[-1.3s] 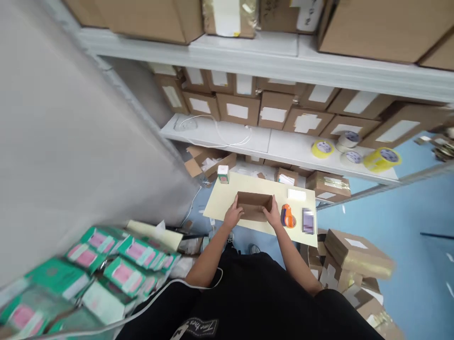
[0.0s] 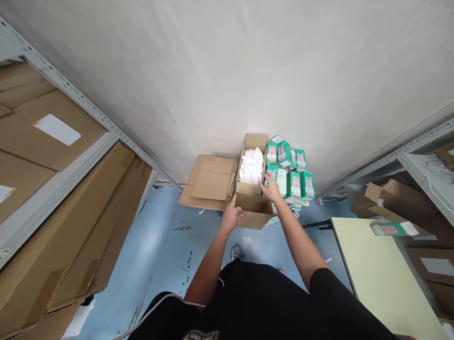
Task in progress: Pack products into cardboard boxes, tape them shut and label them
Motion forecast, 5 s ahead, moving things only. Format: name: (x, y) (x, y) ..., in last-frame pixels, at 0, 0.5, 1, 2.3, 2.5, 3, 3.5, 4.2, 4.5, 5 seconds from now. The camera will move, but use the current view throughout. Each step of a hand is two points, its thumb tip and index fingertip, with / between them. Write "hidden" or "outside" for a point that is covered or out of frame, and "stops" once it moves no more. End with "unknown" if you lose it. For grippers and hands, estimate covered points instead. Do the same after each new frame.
small brown cardboard box: (253, 211) (251, 207) (252, 208) (421, 286) (427, 285) (412, 266) stops
green and white product carton: (394, 229) (394, 229) (394, 229) (394, 229) (394, 229) (394, 229) (384, 215) (426, 246) (408, 274) (388, 267)
white packing filler piece: hidden (244, 172) (252, 175) outside outside outside outside outside hidden hidden
left hand: (241, 215)/(243, 215) (241, 213)/(243, 212) (240, 213)/(241, 214) (395, 272)/(394, 275) (403, 271)/(402, 274) (392, 255)/(398, 254) (401, 215)/(397, 207) (436, 228)/(435, 223) (416, 250)/(414, 249) (395, 255)/(405, 254)
right hand: (260, 183)/(260, 173) (249, 179)/(246, 171) (259, 178)/(253, 172) outside outside (448, 257)/(451, 258) (415, 218)/(404, 215) unknown

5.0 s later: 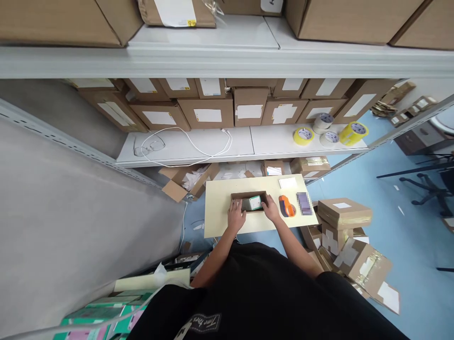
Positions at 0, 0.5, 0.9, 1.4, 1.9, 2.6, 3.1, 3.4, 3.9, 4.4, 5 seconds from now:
small brown cardboard box: (248, 201) (248, 201) (248, 201) (248, 201) (260, 218) (225, 335) outside outside outside outside outside
green and white product carton: (251, 203) (251, 201) (249, 203) (248, 201) (256, 215) (221, 312) outside outside outside outside (231, 330)
left hand: (243, 210)/(241, 200) (242, 210)/(241, 202) (242, 211)/(241, 204) (243, 211)/(244, 211) (254, 236)/(257, 235) outside outside outside outside outside outside
right hand: (263, 203)/(264, 194) (253, 202)/(258, 199) (260, 202)/(259, 201) (264, 201)/(262, 191) (292, 207)/(289, 197) (245, 302)/(234, 293) outside outside outside outside outside

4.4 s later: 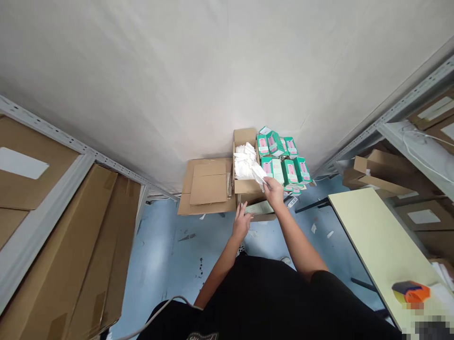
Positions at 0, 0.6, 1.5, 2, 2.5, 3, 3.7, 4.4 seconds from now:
small brown cardboard box: (257, 207) (320, 211) (411, 231) (399, 230) (396, 228) (397, 228) (401, 231) (402, 231)
green and white product carton: (258, 208) (324, 214) (411, 232) (401, 232) (397, 230) (398, 231) (402, 232) (394, 227)
white packing filler piece: (259, 174) (315, 210) (411, 224) (396, 223) hidden hidden hidden hidden
left hand: (250, 217)/(253, 218) (308, 220)/(308, 222) (390, 222)/(389, 224) (378, 220)/(383, 225) (382, 225)/(383, 227) (397, 225)/(394, 226) (386, 210)/(393, 215) (383, 212)/(392, 217)
right hand: (265, 185)/(260, 181) (338, 216)/(333, 209) (426, 254)/(444, 254) (410, 246)/(420, 251) (400, 243)/(410, 242) (407, 240)/(414, 245) (423, 259)/(420, 254) (401, 244)/(398, 235)

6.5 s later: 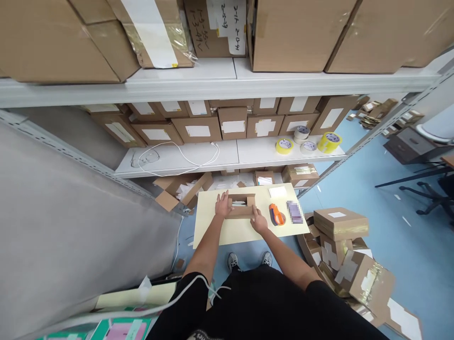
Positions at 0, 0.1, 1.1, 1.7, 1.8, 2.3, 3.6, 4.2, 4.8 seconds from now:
small brown cardboard box: (240, 205) (241, 206) (252, 212) stops
orange and blue tape dispenser: (277, 214) (277, 214) (277, 214) (275, 210) (274, 211) (277, 206) (261, 211) (259, 212) (257, 209)
left hand: (234, 208)/(229, 192) (233, 208)/(230, 193) (249, 218)/(244, 210) (248, 217)/(243, 208) (248, 217)/(242, 208) (249, 218)/(242, 209) (254, 203)/(253, 205) (240, 205)/(241, 207) (231, 209)/(230, 213)
right hand: (253, 220)/(252, 206) (253, 220)/(253, 205) (266, 224)/(262, 209) (276, 216)/(274, 213) (275, 219)/(274, 217) (275, 214)/(275, 209) (262, 216)/(263, 216) (262, 214)/(261, 213) (259, 212)/(258, 210)

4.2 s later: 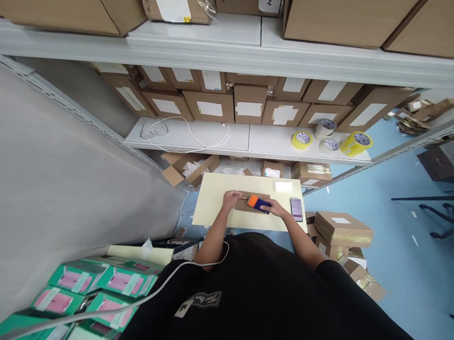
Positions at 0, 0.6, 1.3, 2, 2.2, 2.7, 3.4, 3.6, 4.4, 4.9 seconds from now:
small brown cardboard box: (250, 203) (250, 203) (250, 203) (252, 201) (253, 201) (254, 201) (237, 198) (232, 199) (258, 198) (237, 197)
orange and blue tape dispenser: (259, 204) (257, 201) (255, 201) (258, 199) (270, 201) (279, 204) (250, 197) (236, 195) (292, 212) (244, 195)
left hand: (241, 193)/(241, 195) (232, 195)/(230, 199) (237, 199)/(233, 198) (242, 205)/(241, 194) (242, 204)/(241, 194) (244, 203)/(242, 194) (226, 193)/(224, 195) (223, 189)/(224, 192) (249, 191)/(251, 194) (223, 186)/(222, 185)
right hand: (261, 207)/(261, 206) (259, 204)/(258, 202) (256, 203)/(257, 202) (256, 200)/(265, 200) (266, 201)/(275, 201) (277, 204)/(286, 204) (249, 197)/(258, 200) (234, 193)/(244, 194) (290, 208)/(300, 214) (242, 192)/(251, 194)

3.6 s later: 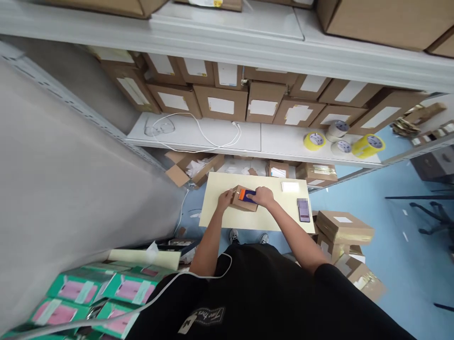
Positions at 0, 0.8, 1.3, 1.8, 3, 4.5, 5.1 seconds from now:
small brown cardboard box: (243, 199) (270, 199) (248, 197) (264, 203) (249, 196) (253, 194) (260, 197)
orange and blue tape dispenser: (248, 195) (303, 213) (254, 196) (268, 199) (251, 191) (281, 202) (281, 202)
left hand: (233, 189)/(233, 192) (259, 192)/(260, 194) (233, 186)/(231, 185) (253, 194)/(250, 191) (241, 186)/(241, 188) (243, 187)/(243, 189) (254, 206)/(254, 198)
right hand: (246, 194)/(255, 195) (302, 209)/(312, 215) (254, 193)/(262, 195) (265, 200)/(273, 198) (251, 190)/(258, 189) (262, 200)/(263, 198) (265, 210)/(263, 205)

